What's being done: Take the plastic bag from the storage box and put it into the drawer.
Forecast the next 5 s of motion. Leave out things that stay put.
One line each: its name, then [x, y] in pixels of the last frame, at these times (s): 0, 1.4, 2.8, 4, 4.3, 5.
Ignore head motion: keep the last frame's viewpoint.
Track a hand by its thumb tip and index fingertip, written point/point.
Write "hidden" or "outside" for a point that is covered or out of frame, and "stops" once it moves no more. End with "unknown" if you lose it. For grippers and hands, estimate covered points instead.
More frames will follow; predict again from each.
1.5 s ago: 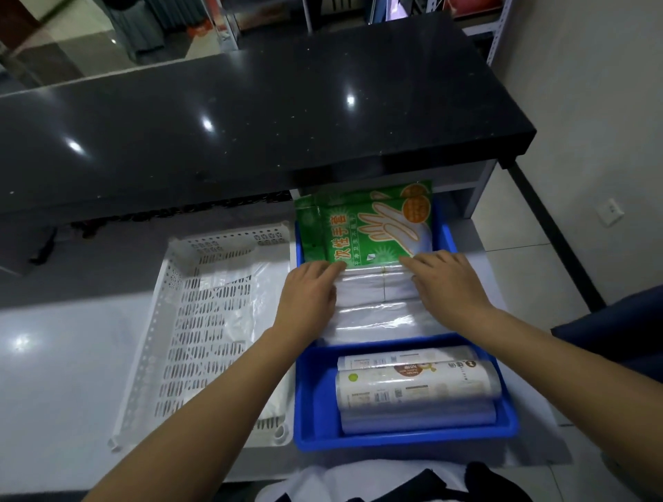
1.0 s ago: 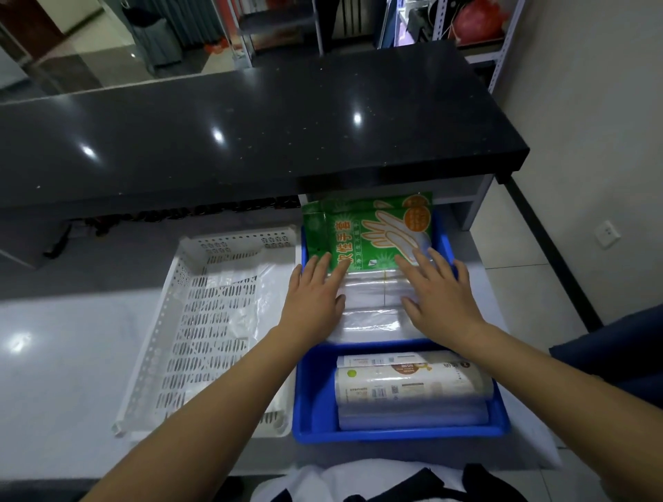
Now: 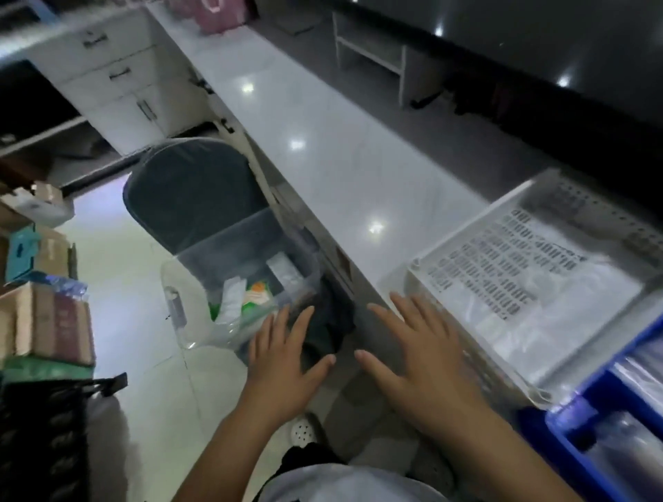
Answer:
bundle of white plastic bags: [232, 300] [217, 282] [215, 264] [109, 236] [195, 267] [433, 269]
left hand: [334, 352]/[310, 302] [229, 291]/[221, 290] [207, 265]/[208, 255] [121, 203]/[127, 185] [194, 225]/[208, 207] [483, 187]/[495, 183]
right hand: [359, 349]/[370, 298] [247, 296]/[255, 287] [225, 264]/[232, 257] [145, 271]/[165, 254] [213, 280]/[261, 260] [431, 288]/[495, 234]

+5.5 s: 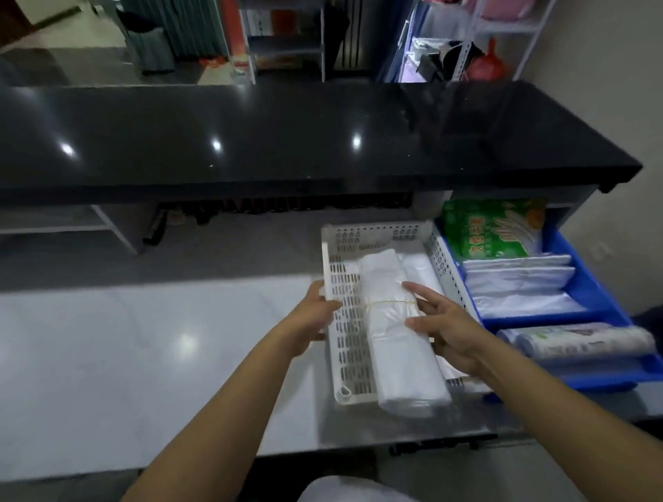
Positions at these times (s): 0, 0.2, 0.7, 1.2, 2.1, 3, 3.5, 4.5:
bundle of white plastic bags: [397, 329] [371, 311] [356, 318] [352, 311] [367, 365] stops
left hand: [342, 304]/[338, 282] [345, 309]/[344, 282] [333, 306]/[336, 285] [331, 307]/[338, 293] outside outside outside outside
right hand: [402, 326]/[399, 285] [381, 309]/[377, 271] [358, 336]/[360, 300] [342, 342]/[346, 302] outside outside outside outside

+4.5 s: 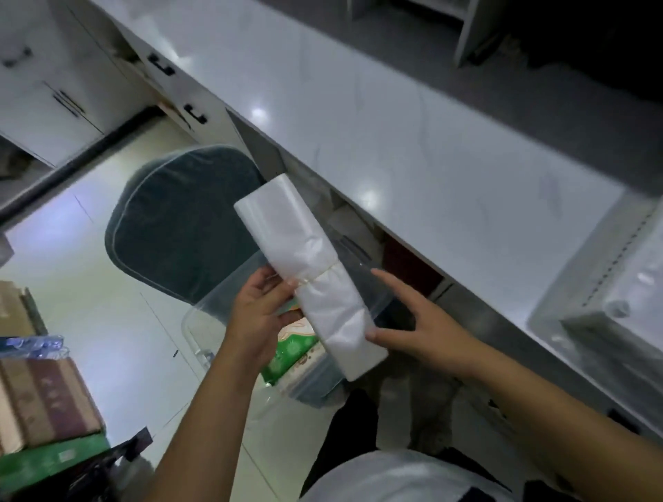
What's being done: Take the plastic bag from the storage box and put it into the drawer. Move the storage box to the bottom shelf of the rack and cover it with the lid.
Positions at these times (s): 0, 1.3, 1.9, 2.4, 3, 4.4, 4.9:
bundle of white plastic bags: [313, 276] outside outside outside outside hidden hidden
clear plastic storage box: [285, 326] [285, 326] [285, 326] [285, 326] [285, 326] [285, 326] [298, 313]
left hand: [296, 278]/[292, 264] outside outside outside outside [202, 376]/[207, 380] [199, 361]/[211, 366]
right hand: [364, 334]/[370, 267] outside outside [652, 313]/outside [628, 332]/[652, 283] [325, 435]/[328, 382] [301, 359]/[295, 326]

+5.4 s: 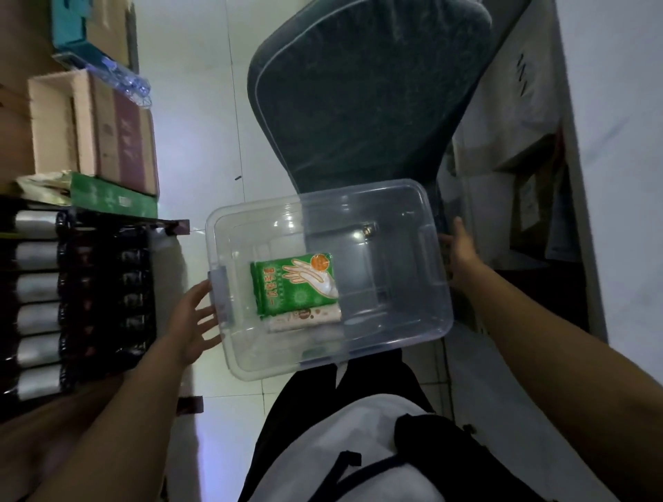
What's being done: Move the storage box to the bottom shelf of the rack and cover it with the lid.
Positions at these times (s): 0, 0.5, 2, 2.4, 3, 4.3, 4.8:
clear plastic storage box: [329, 277] [328, 288] outside outside outside outside outside
left hand: [214, 285]/[222, 287] [214, 266]/[218, 271] unknown
right hand: [450, 220]/[427, 244] [460, 251]/[435, 275] outside outside outside outside outside

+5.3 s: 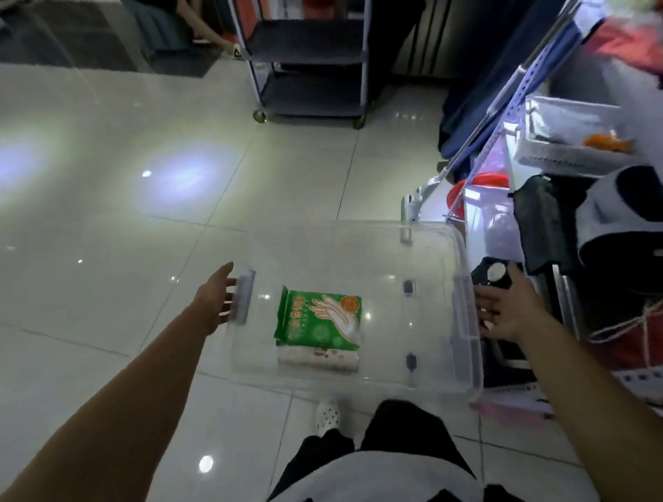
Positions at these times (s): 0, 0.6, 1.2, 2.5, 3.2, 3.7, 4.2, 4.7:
clear plastic storage box: [354, 311] [375, 164] [408, 187] [391, 256] stops
clear plastic box lid: [492, 223] [492, 223] [492, 223] [492, 223] [469, 230] [419, 203] [420, 216] [392, 251]
left hand: [236, 269]/[245, 290] [319, 113]/[318, 128] [401, 139]/[399, 144] [417, 231]/[436, 228] [440, 241]/[450, 248] [417, 207]/[424, 209] [427, 202]/[437, 199] [417, 234]/[434, 226]
right hand: [504, 266]/[464, 294] [477, 171]/[448, 186] [457, 233]/[435, 238] [390, 284]/[407, 293] [391, 289]/[409, 297] [404, 257]/[419, 263] [403, 249]/[416, 254] [402, 281]/[417, 288]

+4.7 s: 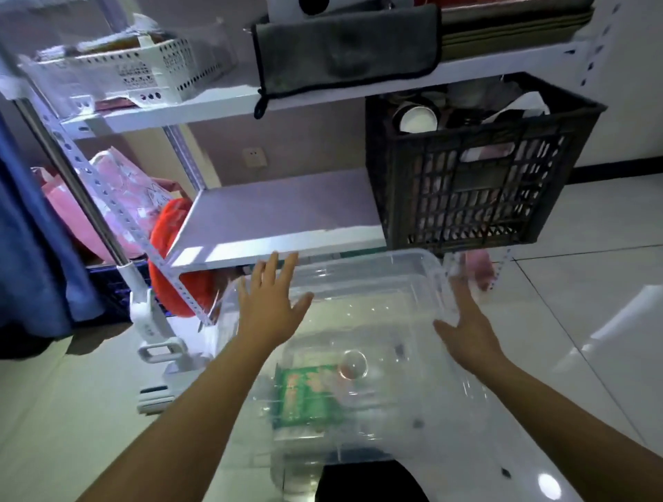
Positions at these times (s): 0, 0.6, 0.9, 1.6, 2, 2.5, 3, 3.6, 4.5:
clear plastic storage box: [357, 398] [357, 398] [357, 398] [357, 398] [357, 398] [357, 398] [357, 398] [357, 398] [337, 369]
clear plastic box lid: [352, 357] [345, 359] [358, 359] [361, 362] [358, 360] [340, 366] [340, 365] [338, 359] [336, 352]
left hand: [309, 295]/[291, 259] [289, 371]/[275, 344] [248, 328]/[234, 316] [243, 362]/[231, 354] [291, 345]/[268, 317] [344, 387]/[327, 352] [344, 385]/[328, 351] [323, 372]/[321, 345] [214, 435]/[218, 411]
right hand: [429, 319]/[442, 281] [347, 351]/[361, 320] [308, 364]/[322, 332] [306, 365]/[321, 334] [311, 360]/[322, 330] [445, 307]/[466, 320] [436, 340]/[452, 332] [429, 354]/[451, 311] [449, 399]/[456, 374]

